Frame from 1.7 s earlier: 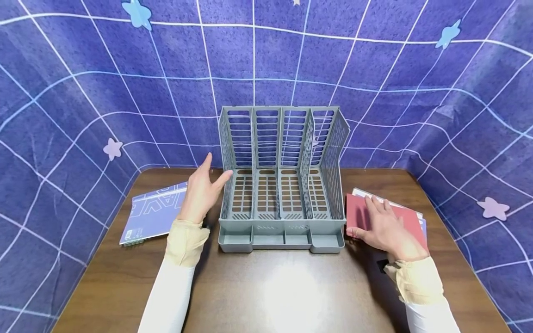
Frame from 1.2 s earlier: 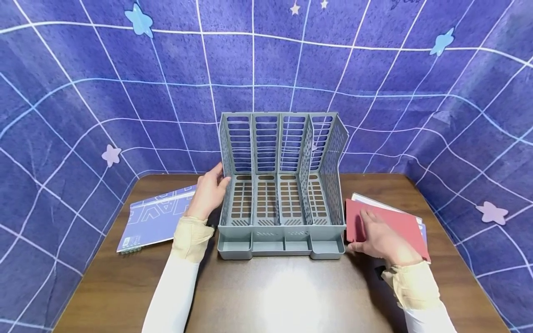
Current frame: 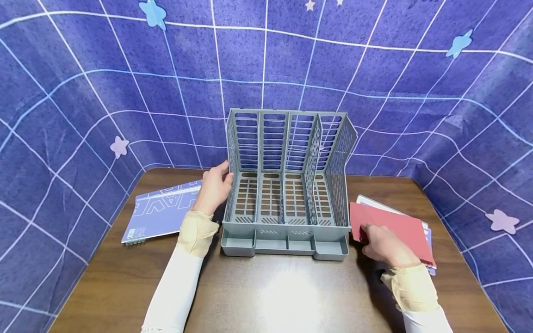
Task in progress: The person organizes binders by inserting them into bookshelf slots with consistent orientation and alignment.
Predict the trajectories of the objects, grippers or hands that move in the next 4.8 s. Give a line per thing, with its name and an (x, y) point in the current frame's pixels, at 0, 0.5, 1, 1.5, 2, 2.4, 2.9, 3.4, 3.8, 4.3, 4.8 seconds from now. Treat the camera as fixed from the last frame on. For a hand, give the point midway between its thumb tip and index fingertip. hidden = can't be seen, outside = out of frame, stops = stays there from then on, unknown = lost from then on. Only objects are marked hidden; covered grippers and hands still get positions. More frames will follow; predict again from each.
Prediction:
dark red spiral notebook: (391, 230) (392, 229) (392, 229) (395, 219) (397, 201) (399, 197) (401, 183) (391, 173) (371, 169) (342, 174) (333, 178)
right hand: (360, 245) (363, 241) (362, 241) (371, 231) (396, 211) (415, 194) (421, 193) (412, 187) (387, 179) (352, 175) (338, 178)

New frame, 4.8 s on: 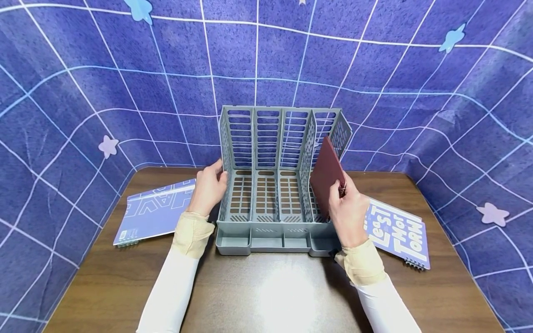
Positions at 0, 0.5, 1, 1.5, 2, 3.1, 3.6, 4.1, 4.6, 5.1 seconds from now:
blue spiral notebook with bold white lettering: (390, 230) (390, 230) (390, 230) (390, 230) (390, 230) (390, 230) (390, 227) (392, 230) (393, 230) (384, 212)
right hand: (332, 175) (322, 177) (311, 179) (308, 181) (319, 177) (354, 216) (360, 238) (365, 244) (368, 240) (376, 226)

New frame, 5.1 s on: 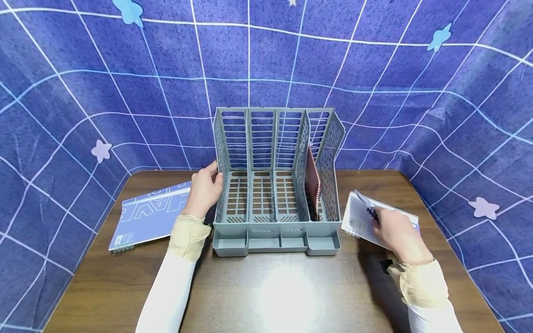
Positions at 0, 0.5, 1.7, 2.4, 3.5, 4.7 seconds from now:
blue spiral notebook with bold white lettering: (376, 209) (380, 186) (369, 166) (340, 167) (328, 171) (319, 173)
right hand: (370, 223) (385, 202) (386, 182) (352, 177) (334, 179) (320, 187)

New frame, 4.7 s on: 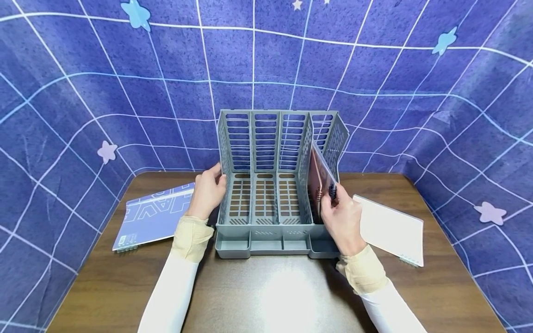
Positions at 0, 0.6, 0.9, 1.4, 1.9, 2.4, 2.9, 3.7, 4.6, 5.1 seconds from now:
right hand: (323, 189) (320, 194) (318, 199) (314, 203) (335, 190) (372, 186) (359, 204) (352, 234) (354, 233) (360, 223)

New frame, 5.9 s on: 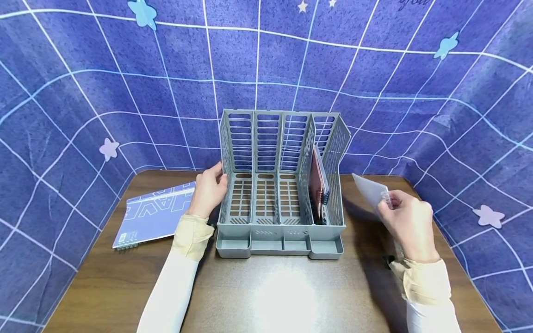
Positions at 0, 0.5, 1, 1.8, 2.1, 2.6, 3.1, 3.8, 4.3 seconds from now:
translucent white binder notebook: (373, 195) (376, 207) (386, 188) (394, 171) (377, 165) (357, 166) (341, 173) (330, 177) (327, 178)
right hand: (379, 202) (393, 196) (411, 191) (422, 188) (401, 184) (374, 182) (351, 184) (331, 190) (324, 194)

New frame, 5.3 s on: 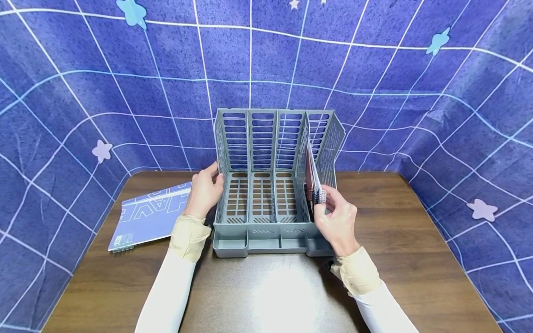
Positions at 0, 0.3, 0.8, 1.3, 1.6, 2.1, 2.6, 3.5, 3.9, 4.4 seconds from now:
left hand: (218, 168) (218, 168) (218, 169) (218, 169) (218, 170) (218, 170) (216, 164) (198, 155) (191, 160) (194, 199)
right hand: (315, 195) (320, 194) (340, 187) (349, 181) (347, 179) (337, 178) (331, 182) (327, 186) stops

